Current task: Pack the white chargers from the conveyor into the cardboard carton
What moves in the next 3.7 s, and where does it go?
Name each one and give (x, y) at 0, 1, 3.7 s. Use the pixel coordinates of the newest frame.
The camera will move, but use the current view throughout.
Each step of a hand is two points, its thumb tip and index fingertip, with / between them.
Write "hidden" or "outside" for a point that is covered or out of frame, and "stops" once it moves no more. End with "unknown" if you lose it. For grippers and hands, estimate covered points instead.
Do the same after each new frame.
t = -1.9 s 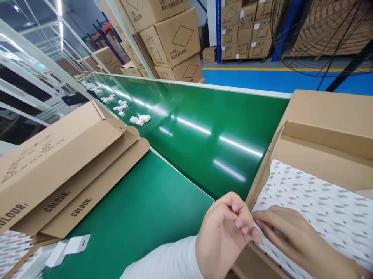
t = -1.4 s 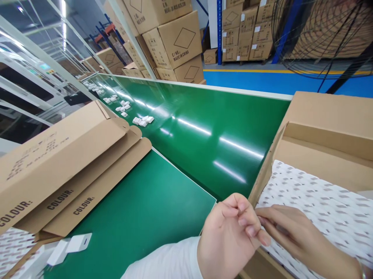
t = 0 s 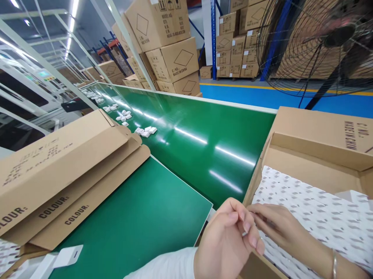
left hand: (238, 210)/(242, 221) (238, 205)/(235, 208) (275, 239)/(247, 220)
right hand: (253, 216)/(246, 215) (252, 218)/(246, 220) (274, 246)/(259, 235)

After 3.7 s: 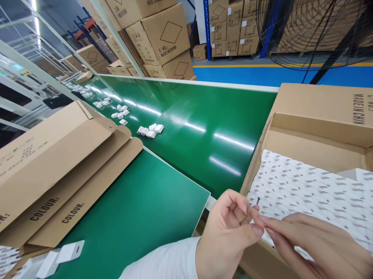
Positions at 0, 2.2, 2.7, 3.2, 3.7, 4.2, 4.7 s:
left hand: (277, 237)/(244, 214) (266, 240)/(256, 227) (263, 226)/(251, 220) (265, 224)/(251, 217) (264, 222)/(250, 210) (269, 223)/(251, 211) (267, 221)/(251, 212)

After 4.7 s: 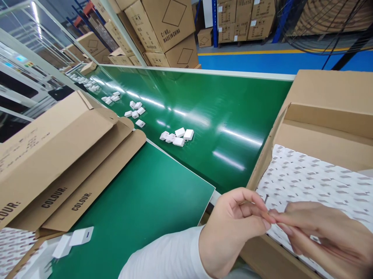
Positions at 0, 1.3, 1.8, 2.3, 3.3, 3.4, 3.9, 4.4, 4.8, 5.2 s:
first bunch of white chargers: (177, 137) (177, 137) (177, 137) (177, 137) (197, 147) (197, 144) (216, 146) (207, 150) (200, 154) (190, 158)
left hand: (286, 226)/(264, 213) (259, 222)/(263, 214) (256, 216)/(260, 214) (200, 168)/(206, 166) (188, 154)/(191, 148) (188, 151)/(189, 146) (197, 158)/(204, 146) (203, 159)/(204, 147) (194, 163)/(197, 153) (195, 164)/(193, 162)

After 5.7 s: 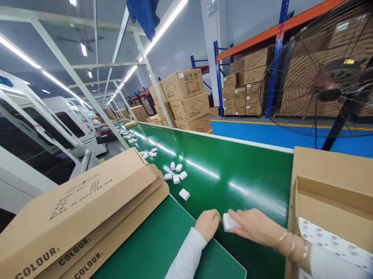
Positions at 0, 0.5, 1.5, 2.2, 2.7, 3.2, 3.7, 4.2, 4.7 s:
first bunch of white chargers: (230, 222) outside hidden (368, 240) hidden hidden hidden hidden hidden
second bunch of white chargers: (181, 183) (181, 183) (181, 183) (181, 183) (201, 198) (194, 186) (215, 190) (246, 208) (239, 219)
left hand: (215, 218)/(221, 226) (217, 217)/(219, 225) (217, 217)/(219, 225) (214, 210)/(217, 213) (197, 215)/(204, 204) (189, 195)/(193, 188) (205, 199)/(208, 191) (235, 217)/(235, 208) (224, 226)/(228, 219)
right hand: (231, 229)/(230, 218) outside unknown

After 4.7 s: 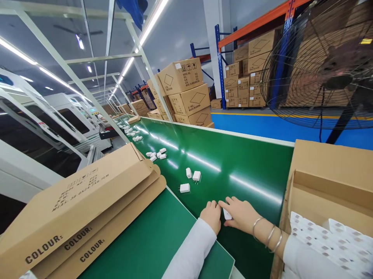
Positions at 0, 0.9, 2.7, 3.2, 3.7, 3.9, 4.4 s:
third bunch of white chargers: (190, 179) (190, 179) (190, 179) (199, 200) (205, 204) (210, 204) (237, 213)
left hand: (216, 219)/(221, 212) (220, 210)/(225, 208) (218, 199)/(219, 197) (220, 204)/(222, 195) (206, 222)/(207, 207) (205, 220)/(208, 206) (223, 217)/(223, 203)

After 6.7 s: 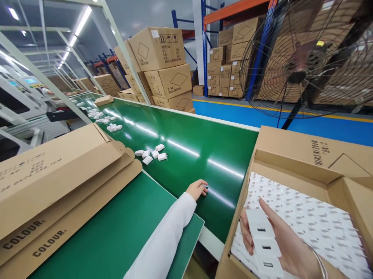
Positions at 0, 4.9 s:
left hand: (202, 188)/(208, 186) (186, 162)/(182, 158)

